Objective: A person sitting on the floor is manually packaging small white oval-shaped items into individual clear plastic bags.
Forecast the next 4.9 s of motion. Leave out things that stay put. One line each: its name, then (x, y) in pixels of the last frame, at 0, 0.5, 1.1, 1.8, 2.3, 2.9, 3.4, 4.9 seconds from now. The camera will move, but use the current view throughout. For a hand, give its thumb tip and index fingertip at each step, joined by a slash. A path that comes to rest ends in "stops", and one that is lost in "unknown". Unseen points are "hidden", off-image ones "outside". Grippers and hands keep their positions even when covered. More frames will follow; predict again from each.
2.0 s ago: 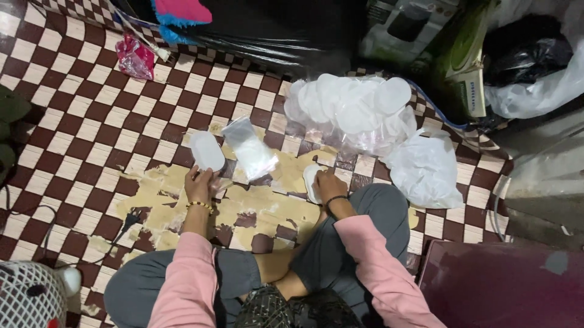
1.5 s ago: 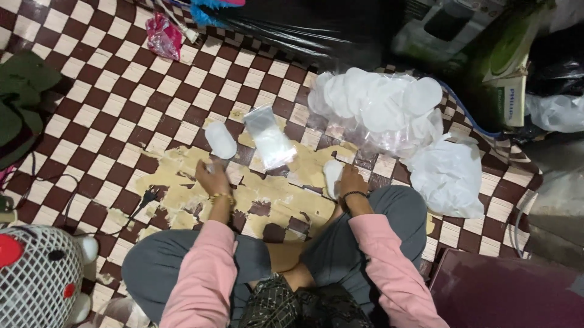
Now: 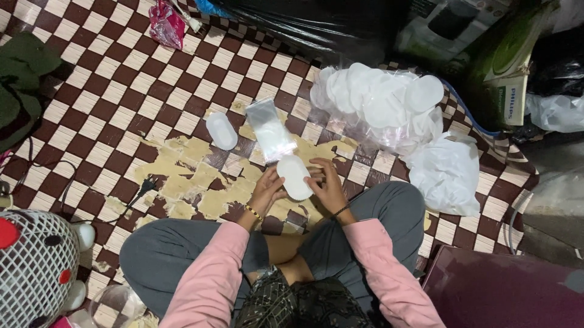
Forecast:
stack of white oval items: (295, 177) (282, 175) (284, 179) (299, 180) (302, 181) stops
left hand: (283, 179)/(283, 166) (267, 177)/(271, 162) (273, 180)/(266, 166) (292, 182)/(288, 164) (290, 181)/(293, 168) (290, 181)/(292, 168) (291, 181)/(291, 166) (287, 179)/(294, 171)
right hand: (306, 176)/(311, 162) (303, 185)/(304, 168) (285, 196)/(286, 187) (297, 184)/(294, 181) (298, 182)/(295, 180) (298, 182)/(295, 180) (301, 179)/(296, 177) (305, 179)/(305, 178)

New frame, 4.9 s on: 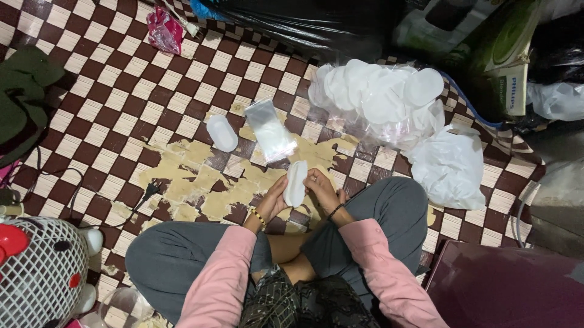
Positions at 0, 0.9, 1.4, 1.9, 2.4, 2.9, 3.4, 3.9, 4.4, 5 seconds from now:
stack of white oval items: (295, 184) (327, 172) stops
white oval item: hidden (327, 160) (296, 181) (314, 172) (313, 164) (305, 165) (300, 173) (291, 183) (284, 195) (292, 189)
small clear plastic bag: hidden hidden (273, 167) (276, 174) (279, 183) (283, 187) (270, 182) (275, 179) (285, 179) (290, 178)
left hand: (287, 179)/(294, 172) (271, 171)/(271, 151) (271, 172)/(268, 171) (270, 172)/(273, 176) (268, 177)/(270, 173) (277, 189)/(277, 189) (254, 173)/(255, 170) (262, 174)/(263, 170) (265, 174)/(269, 170) (273, 180)/(277, 171)
right hand: (304, 179)/(304, 178) (323, 167)/(325, 167) (301, 184)/(302, 182) (321, 171)/(321, 170) (319, 171)/(316, 164) (302, 179)/(297, 175) (297, 184)/(293, 179) (291, 195)/(286, 192) (286, 203)/(279, 197) (294, 193)/(289, 185)

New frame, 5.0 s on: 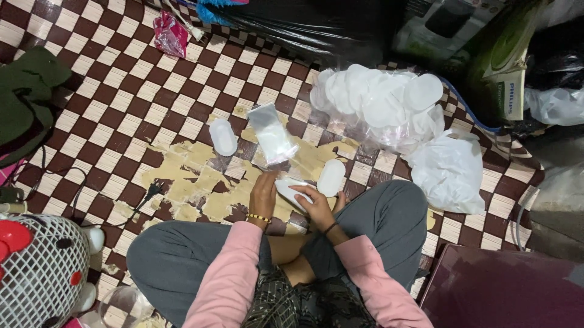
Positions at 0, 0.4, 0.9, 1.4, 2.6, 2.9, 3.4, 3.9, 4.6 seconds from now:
white oval item: (294, 191) (295, 192) (302, 191) (300, 189) (310, 207) (310, 209) (300, 212) (296, 212) (290, 191)
left hand: (275, 182)/(279, 172) (276, 181)/(280, 173) (287, 188)/(296, 179) (287, 190)/(297, 179) (294, 196)/(304, 188) (299, 201)/(309, 194) (281, 186)/(281, 173) (290, 194)/(279, 170) (282, 185)/(267, 169)
right hand: (296, 195)/(292, 187) (298, 193)/(294, 185) (300, 192)/(296, 182) (297, 191)/(298, 174) (308, 189)/(308, 185) (307, 188)/(307, 187) (297, 193)/(302, 191) (294, 196)/(300, 187) (301, 193)/(303, 187)

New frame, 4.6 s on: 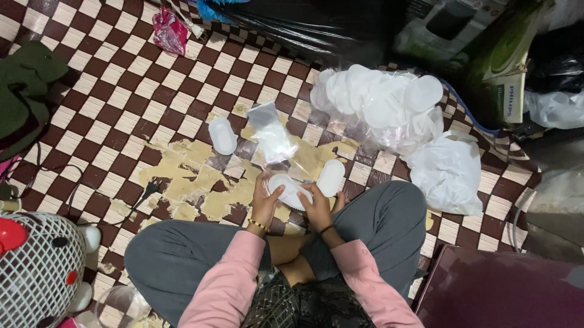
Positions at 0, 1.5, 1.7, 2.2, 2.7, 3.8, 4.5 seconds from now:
white oval item: (289, 191) (279, 179) (282, 177) (282, 183) (299, 192) (297, 207) (299, 188)
small clear plastic bag: (292, 180) (281, 177) (284, 176) (283, 180) (300, 186) (297, 201) (299, 191)
left hand: (282, 186)/(267, 170) (288, 184)/(278, 186) (286, 186)/(280, 186) (279, 183)/(278, 186) (300, 199)/(293, 190) (290, 192)/(283, 171) (296, 195)/(277, 174)
right hand: (301, 193)/(303, 188) (299, 191)/(306, 188) (302, 189)/(313, 179) (338, 190)/(324, 181) (306, 188)/(314, 174) stops

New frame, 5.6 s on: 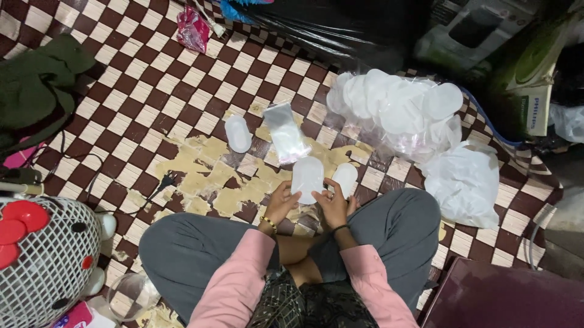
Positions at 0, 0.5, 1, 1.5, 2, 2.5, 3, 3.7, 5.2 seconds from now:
stack of white oval items: (344, 180) (344, 180) (344, 180) (344, 176) (350, 172) (350, 172) (351, 173) (351, 172) (355, 165)
white oval item: (308, 179) (239, 132) (233, 133) stops
small clear plastic bag: (308, 182) (239, 135) (233, 136) stops
left hand: (300, 193)/(297, 185) (235, 143)/(228, 144) (288, 166)/(287, 148) (285, 174)/(293, 163) (299, 197)/(300, 198) (294, 205)/(301, 194) (295, 207)/(302, 194) (296, 206)/(302, 194) (304, 182)/(301, 165)
right hand: (312, 192)/(324, 183) (326, 187)/(334, 178) (351, 182)/(361, 175) (331, 197)/(337, 179) (345, 185)/(340, 180) (342, 184)/(339, 181) (346, 169)/(346, 173) (344, 171)/(345, 172) (310, 188)/(310, 189)

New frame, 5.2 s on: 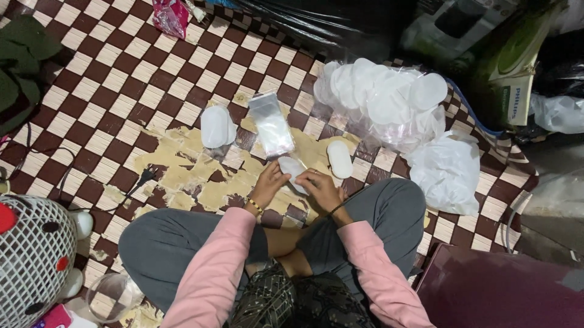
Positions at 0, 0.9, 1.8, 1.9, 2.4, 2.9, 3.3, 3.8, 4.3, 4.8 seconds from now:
white oval item: (294, 173) (295, 176) (333, 157) (333, 156) (331, 158) (329, 158) (327, 159) (328, 159) (325, 159) (319, 161)
small clear plastic bag: hidden hidden (292, 179) (291, 179) (289, 180) (276, 169) (266, 157) (271, 170) (250, 159) (266, 172)
left hand: (290, 176)/(287, 159) (288, 175)/(288, 161) (284, 185)/(284, 183) (288, 188)/(286, 183) (288, 187)/(290, 185) (264, 164)/(266, 159) (258, 159)/(257, 153) (273, 176)/(275, 177) (253, 159)/(254, 156) (264, 187)/(268, 172)
right hand: (297, 182)/(297, 183) (305, 173)/(306, 169) (334, 163)/(337, 159) (334, 163)/(337, 159) (332, 163)/(335, 160) (331, 165)/(333, 159) (329, 166)/(332, 160) (329, 164)/(332, 159) (328, 166)/(330, 160) (323, 167)/(324, 160)

